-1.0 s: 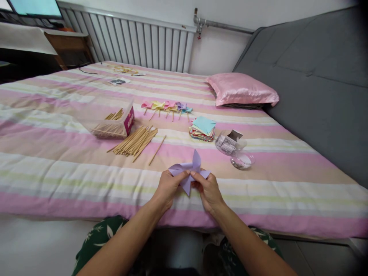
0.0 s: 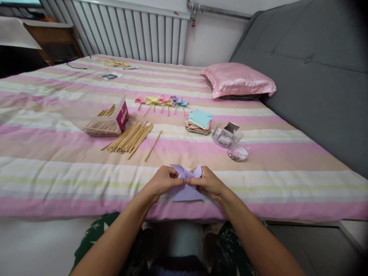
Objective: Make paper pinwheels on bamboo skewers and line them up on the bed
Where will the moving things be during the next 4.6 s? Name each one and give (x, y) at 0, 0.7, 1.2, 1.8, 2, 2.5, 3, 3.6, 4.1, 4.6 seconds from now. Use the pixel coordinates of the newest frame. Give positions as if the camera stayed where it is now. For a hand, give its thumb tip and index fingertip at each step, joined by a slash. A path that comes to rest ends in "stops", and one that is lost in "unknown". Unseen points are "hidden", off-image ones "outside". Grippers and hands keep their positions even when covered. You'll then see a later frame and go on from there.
purple paper pinwheel: (186, 181) (186, 172) (185, 173) (170, 166) (173, 166) (178, 163) (180, 163) (181, 163) (174, 161) (170, 158)
left hand: (188, 182)/(184, 185) (189, 172)/(188, 175) (187, 174)/(186, 173) (172, 162)/(170, 165) (174, 164)/(173, 167) (180, 164)/(179, 167) (182, 165)/(180, 167) (182, 166)/(181, 167) (175, 163)/(175, 167) (174, 157)/(173, 161)
right hand: (186, 183)/(193, 184) (187, 170)/(187, 171) (185, 171)/(185, 173) (181, 181)/(173, 172) (179, 178)/(175, 175) (182, 168)/(181, 171) (184, 167)/(183, 169) (183, 167)/(183, 171) (183, 168)/(186, 167) (197, 158)/(194, 158)

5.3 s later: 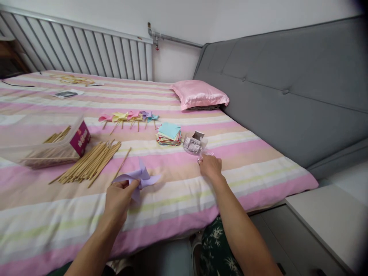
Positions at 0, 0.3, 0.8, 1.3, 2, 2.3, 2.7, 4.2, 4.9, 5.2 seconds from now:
left hand: (142, 180)/(141, 184) (141, 181)/(141, 185) (140, 181)/(141, 186) (140, 184)/(141, 187) (139, 185)/(140, 188) (139, 185)/(141, 188) (139, 185)/(141, 187) (140, 185)/(141, 186) (136, 185)/(136, 189) (135, 184)/(136, 188)

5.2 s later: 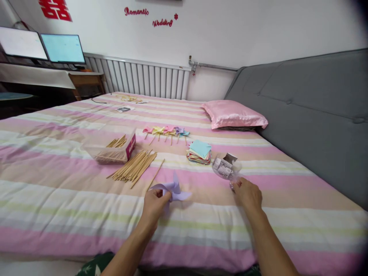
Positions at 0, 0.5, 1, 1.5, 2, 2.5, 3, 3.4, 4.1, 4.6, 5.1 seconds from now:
right hand: (234, 182)/(236, 187) (234, 182)/(238, 187) (235, 180)/(237, 184) (207, 190)/(208, 194) (200, 200)/(198, 199) (198, 200)/(196, 201) (197, 200)/(194, 201) (198, 202)/(195, 204) (200, 199)/(197, 201) (199, 199)/(197, 205) (192, 199)/(192, 200)

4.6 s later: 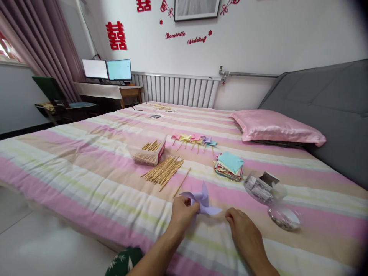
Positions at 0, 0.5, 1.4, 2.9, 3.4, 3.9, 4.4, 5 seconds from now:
purple paper pinwheel: (201, 203) (206, 203) (216, 210) (216, 208) (217, 209) (217, 209) (220, 212) (219, 212)
left hand: (199, 206)/(202, 208) (206, 204)/(207, 208) (219, 210)/(215, 218) (220, 212)/(214, 219) (221, 213)/(215, 219) (221, 212)/(211, 221) (222, 214)/(221, 215) (222, 215)/(219, 216)
right hand: (231, 216)/(228, 223) (226, 215)/(225, 216) (220, 215)/(218, 215) (220, 212)/(218, 213) (221, 213)/(220, 215) (222, 213)/(227, 213) (221, 214)/(220, 215) (221, 213)/(218, 213)

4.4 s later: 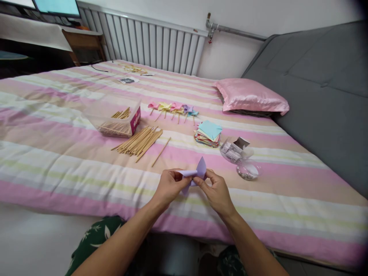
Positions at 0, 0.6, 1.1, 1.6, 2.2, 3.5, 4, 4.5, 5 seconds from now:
purple paper pinwheel: (193, 176) (193, 176) (194, 176) (193, 178) (195, 180) (225, 173) (230, 179) (226, 188) (230, 185)
bamboo skewer: (161, 152) (161, 152) (161, 152) (161, 152) (161, 152) (198, 161) (208, 174) (210, 179) (219, 177)
left hand: (195, 177)/(194, 178) (195, 178)/(192, 179) (197, 180)/(194, 181) (196, 178)/(190, 185) (196, 182)/(193, 186) (191, 169)/(190, 183) (197, 182)/(201, 182) (201, 185)/(201, 189) (200, 185)/(201, 190)
right hand: (195, 177)/(194, 178) (195, 176)/(192, 176) (196, 176)/(195, 177) (199, 177)/(198, 177) (197, 181)/(196, 179) (227, 174)/(224, 170) (229, 181)/(225, 178) (227, 186)/(224, 183) (223, 184)/(226, 183)

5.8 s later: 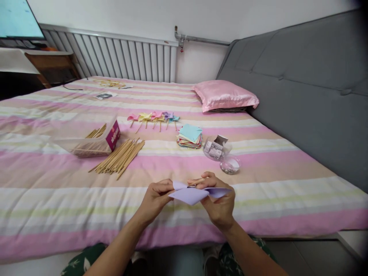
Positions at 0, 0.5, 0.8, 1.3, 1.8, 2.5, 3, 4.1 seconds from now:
purple paper pinwheel: (199, 193) (199, 191) (200, 190) (203, 185) (199, 171) (184, 162) (181, 159) (196, 172)
bamboo skewer: (191, 186) (192, 183) (192, 183) (191, 180) (184, 184) (175, 179) (172, 176) (181, 185)
left hand: (180, 193)/(181, 199) (179, 192)/(183, 190) (179, 191)/(183, 191) (180, 191)/(181, 196) (183, 189)/(186, 189) (176, 185)/(179, 182) (174, 184)/(176, 179) (181, 191)/(184, 190)
right hand: (195, 193)/(197, 190) (195, 190)/(198, 188) (195, 191)/(198, 189) (196, 187)/(200, 185) (198, 173)/(201, 166) (203, 166)/(199, 166) (200, 169)/(198, 167) (194, 172)/(196, 173)

